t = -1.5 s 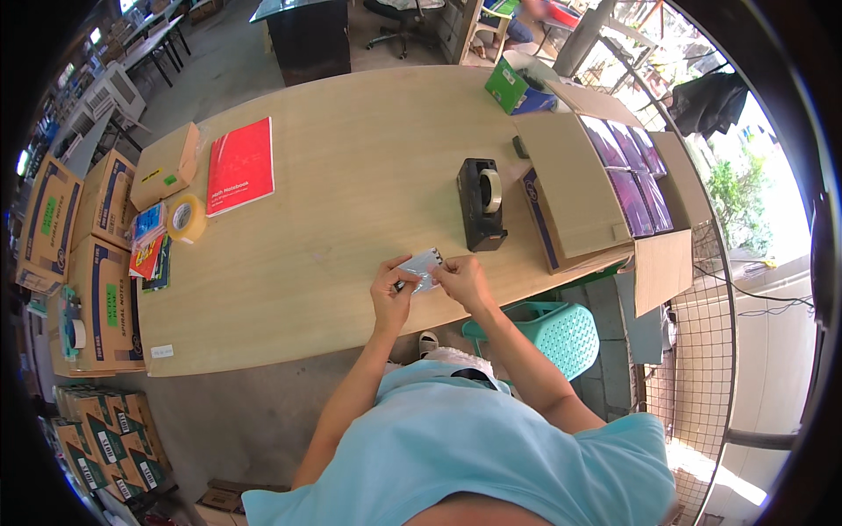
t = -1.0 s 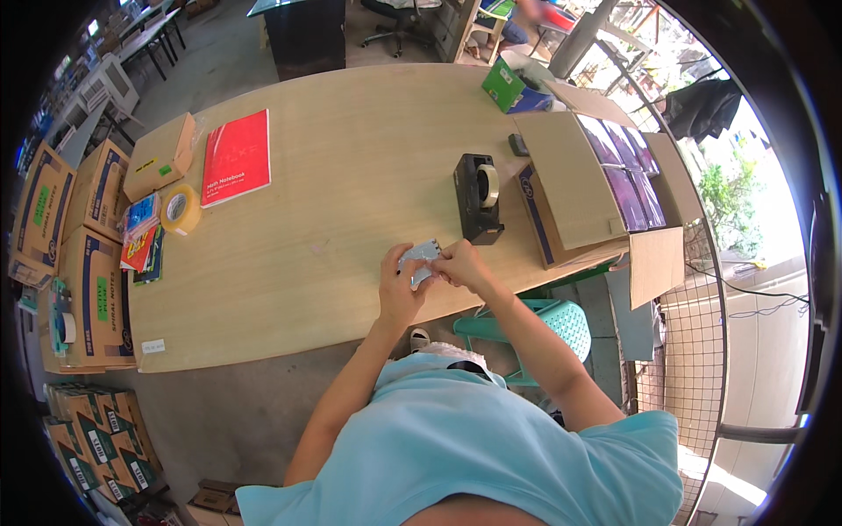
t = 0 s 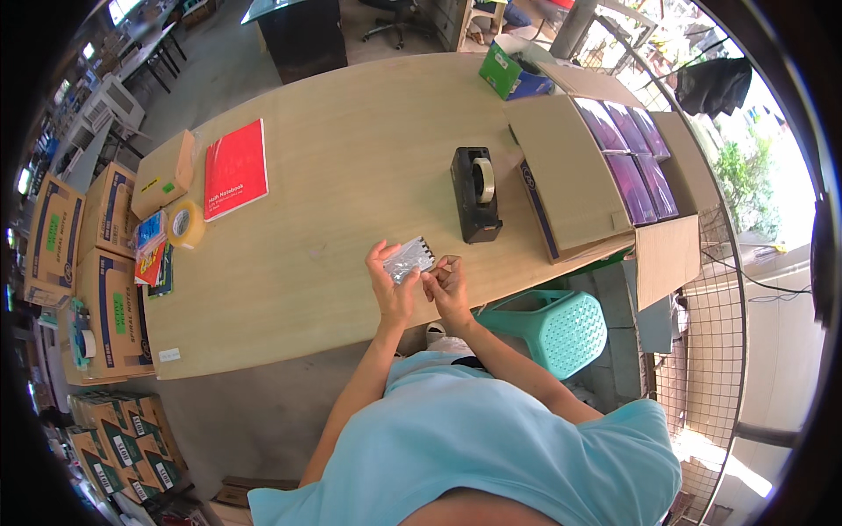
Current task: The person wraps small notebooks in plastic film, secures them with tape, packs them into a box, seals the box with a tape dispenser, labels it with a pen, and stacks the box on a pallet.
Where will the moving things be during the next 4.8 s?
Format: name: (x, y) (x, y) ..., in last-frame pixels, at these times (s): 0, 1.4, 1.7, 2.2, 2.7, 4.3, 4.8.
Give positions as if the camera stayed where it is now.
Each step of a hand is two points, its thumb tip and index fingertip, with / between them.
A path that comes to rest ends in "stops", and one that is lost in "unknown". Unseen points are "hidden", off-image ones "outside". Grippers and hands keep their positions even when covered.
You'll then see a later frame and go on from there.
plastic-wrapped pack of small notebooks: (408, 260) (401, 263) (405, 264) (411, 266) (420, 280) hidden hidden
brown cardboard packing box: (601, 178) (601, 178) (601, 178) (601, 178) (601, 178) (618, 169) (626, 179)
left hand: (415, 269)/(383, 243) (393, 277)/(387, 264) (399, 278)/(395, 276) (400, 280)/(393, 246) (411, 311)/(427, 290) (604, 147)/(609, 102) (624, 112)/(627, 96)
right hand: (424, 273)/(438, 266) (484, 245)/(480, 251) (447, 265)/(445, 274) (411, 275)/(420, 294) (454, 266)/(431, 265) (652, 205)/(673, 166) (640, 206)/(666, 172)

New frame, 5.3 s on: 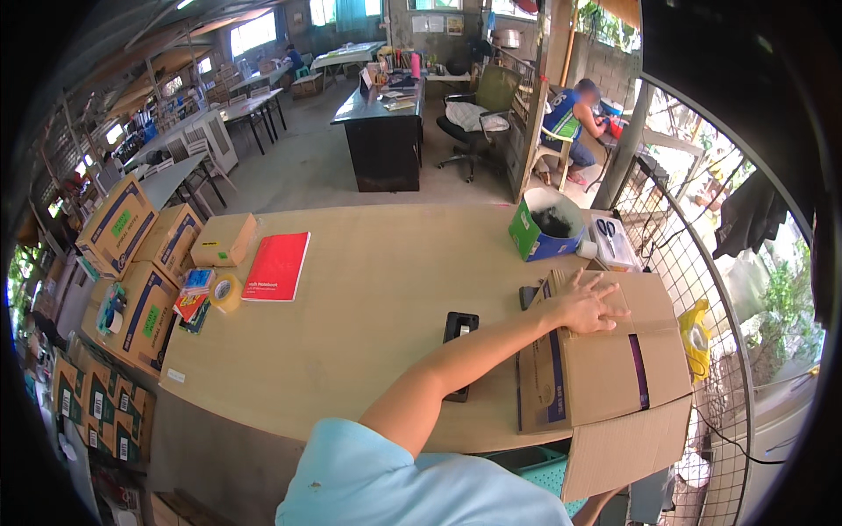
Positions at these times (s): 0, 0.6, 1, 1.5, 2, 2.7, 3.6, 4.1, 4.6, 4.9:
brown cardboard packing box: (605, 362) (611, 359) (608, 373) (602, 369) (599, 371) (605, 364) (595, 369) (562, 354) (572, 348) (569, 335)
right hand: (659, 442)/(672, 433) (643, 382)/(686, 393) (655, 372)/(688, 332) (580, 412)/(623, 390) (705, 402)/(698, 374) (714, 314)/(719, 306) (672, 348)/(682, 322) (593, 405)/(609, 377) (628, 385)/(641, 374) (619, 367)/(620, 335)

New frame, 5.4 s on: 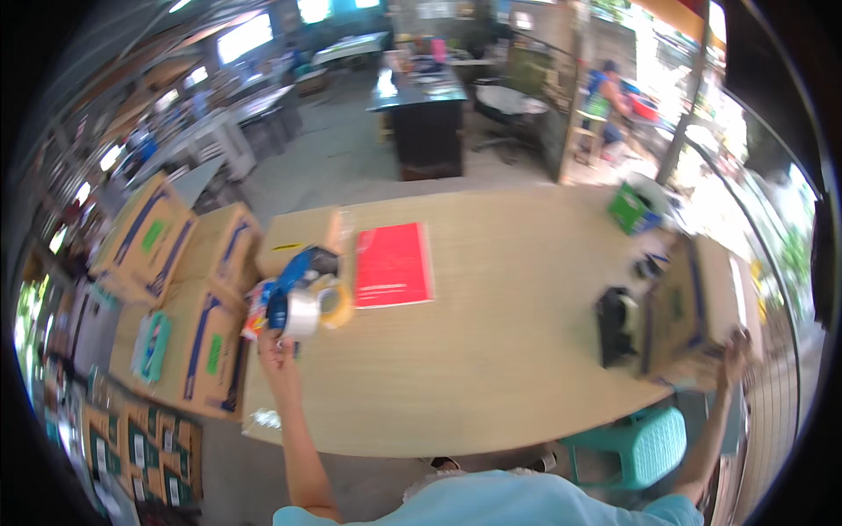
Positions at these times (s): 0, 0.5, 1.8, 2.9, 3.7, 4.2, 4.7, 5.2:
brown cardboard packing box: (697, 313) (718, 320) (695, 319) (732, 302) (704, 318) (722, 303) (692, 306) (692, 306)
blue handheld packing tape dispenser: (300, 296) (737, 267) (739, 276) (739, 271) (734, 284) (712, 394) (684, 433) (662, 437)
left hand: (287, 338)/(279, 329) (734, 289)/(735, 278) (712, 251)/(704, 234) (709, 220)/(707, 223) (723, 258)/(704, 259) (701, 367)/(725, 352) (632, 435)/(646, 416) (619, 377)/(603, 358)
right hand: (729, 341)/(739, 328) (701, 340)/(722, 325) (734, 298)/(753, 270) (733, 288)/(745, 265) (737, 273)/(736, 274) (703, 417)/(708, 396) (681, 430)/(682, 430) (644, 457)/(656, 431)

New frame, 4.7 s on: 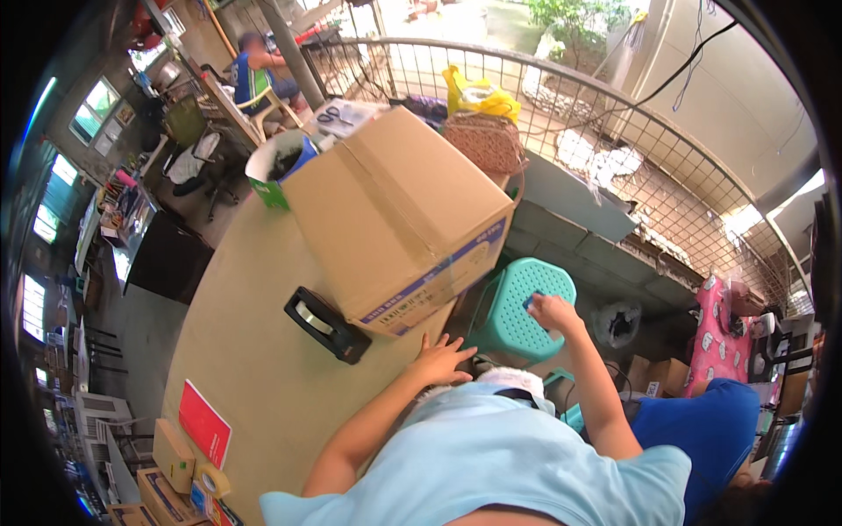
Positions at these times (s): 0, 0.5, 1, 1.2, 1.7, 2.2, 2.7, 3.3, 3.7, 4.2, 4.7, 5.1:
brown cardboard packing box: (399, 221) (399, 221) (399, 221) (392, 220) (380, 267) (325, 401) (239, 462) stops
black desktop tape dispenser: (328, 325) (328, 325) (283, 274) (273, 243) stops
left hand: (457, 385)/(462, 348) (380, 361)/(336, 375) (324, 281)/(301, 296) (316, 248)/(290, 259) (297, 366)/(307, 289) outside/(296, 482) (195, 500)/(193, 490) outside outside outside outside outside
right hand: (529, 312)/(534, 303) (535, 335)/(524, 302) (530, 249)/(526, 231) (494, 184)/(489, 181) (417, 212)/(403, 210) (349, 291)/(322, 314) (258, 514)/(257, 471) outside outside outside outside outside

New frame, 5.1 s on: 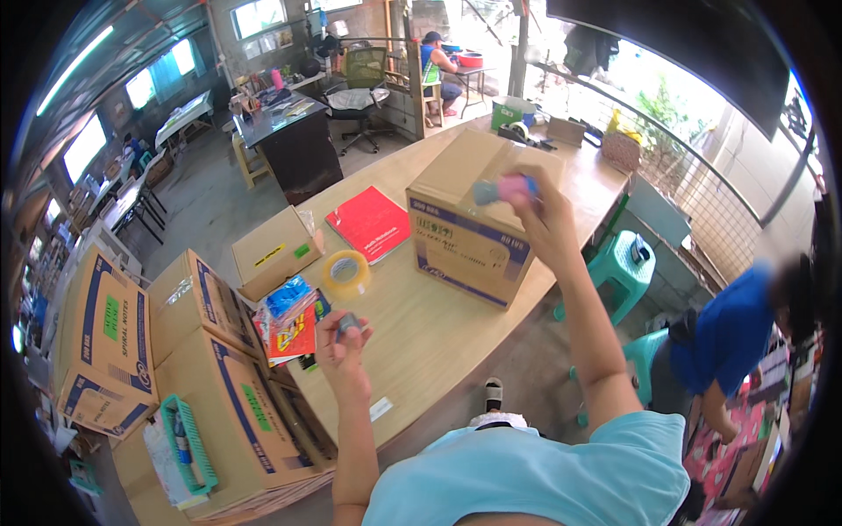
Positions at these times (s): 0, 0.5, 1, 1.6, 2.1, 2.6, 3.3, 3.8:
blue and pink pen: (530, 187) (427, 175) (485, 167) (475, 134) (425, 149) (419, 155) (423, 148) (445, 145)
pink and gray stamp: (501, 191) (420, 181) (452, 202) (406, 261) (420, 259) stops
gray stamp cap: (349, 326) (428, 286) (440, 219) (391, 247) (406, 247) stops
left hand: (355, 326)/(343, 314) (447, 271)/(429, 267) (458, 201)/(452, 189) (419, 207)/(399, 205) (432, 206)/(404, 203) stops
right hand: (509, 190)/(508, 173) (422, 175)/(419, 170) (486, 175)/(474, 166) (445, 130)/(434, 149) (407, 171)/(430, 168) (413, 172)/(426, 172) (413, 166)/(429, 165) (424, 166)/(444, 161)

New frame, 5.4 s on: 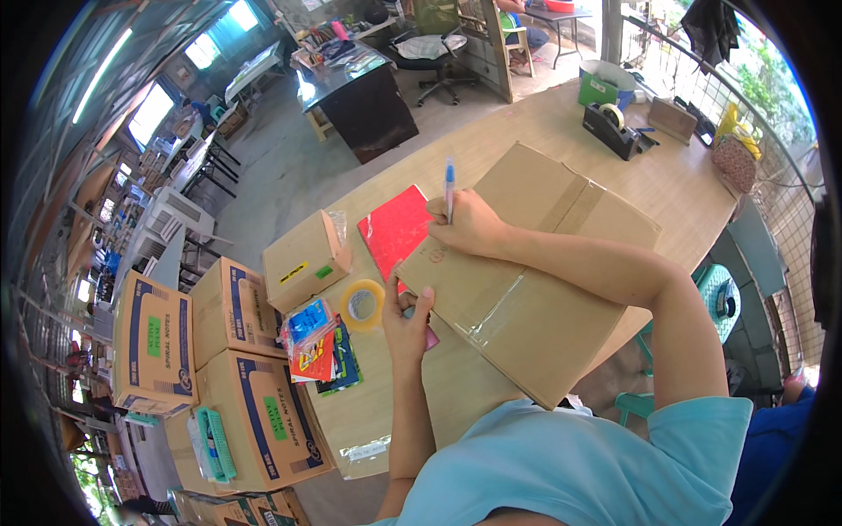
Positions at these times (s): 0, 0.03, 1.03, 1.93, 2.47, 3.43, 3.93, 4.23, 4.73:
blue and pink pen: (449, 192) (449, 192) (431, 440) (198, 430) (237, 472) (211, 430) (208, 452) (220, 456) (219, 458)
pink and gray stamp: (425, 331) (424, 331) (412, 377) (220, 411) stops
gray stamp cap: (409, 312) (408, 312) (399, 392) (209, 413) stops
teal plastic basket: (214, 443) (214, 443) (214, 443) (214, 443) (214, 436) (209, 400) stops
pale blue floral notebook: (197, 446) (197, 446) (197, 446) (197, 446) (201, 455) (150, 486) stops
left hand: (430, 290)/(401, 266) (430, 290)/(401, 265) (367, 421)/(370, 403) (279, 522)/(274, 518) (203, 462)/(192, 466) (221, 478)/(218, 466) (217, 493)/(219, 484) stops
right hand: (436, 226)/(452, 225) (436, 226)/(453, 224) (410, 448)/(381, 413) (204, 439)/(198, 430) (238, 467)/(229, 461) (210, 435)/(211, 428) (195, 450)/(205, 454) (211, 456)/(218, 460) (212, 457)/(217, 459)

